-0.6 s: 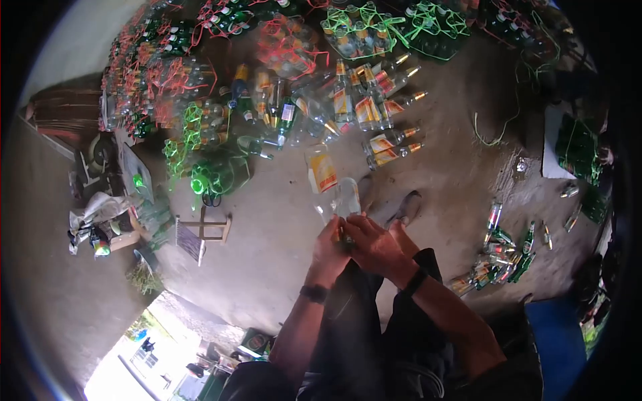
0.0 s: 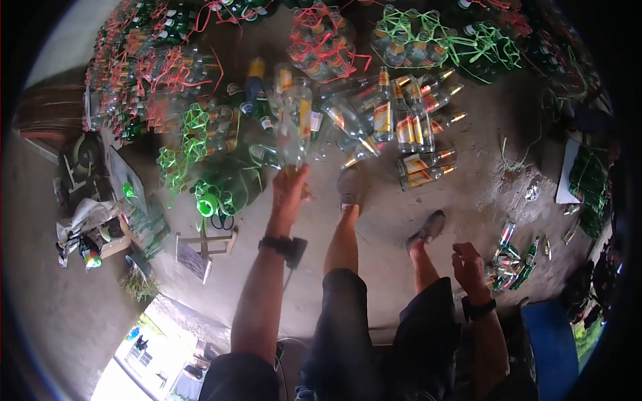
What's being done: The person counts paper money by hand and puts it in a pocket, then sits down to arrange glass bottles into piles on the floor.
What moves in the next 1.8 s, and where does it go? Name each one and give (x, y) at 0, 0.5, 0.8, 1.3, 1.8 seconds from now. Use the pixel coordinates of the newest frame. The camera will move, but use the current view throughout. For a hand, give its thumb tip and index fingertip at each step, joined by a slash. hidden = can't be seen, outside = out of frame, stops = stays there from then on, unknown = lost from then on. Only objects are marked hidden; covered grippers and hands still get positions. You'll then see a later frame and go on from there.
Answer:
bunch of clear glass bottles with yellow labels: (294, 128) (268, 71) (273, 62) (279, 69) (283, 70)
left hand: (307, 166)/(303, 171) (278, 90)/(276, 95) (281, 78)/(278, 85) (286, 79)/(275, 83) (286, 78)/(272, 79)
right hand: (456, 257)/(456, 247) (442, 273)/(441, 270) (436, 280)/(435, 279) stops

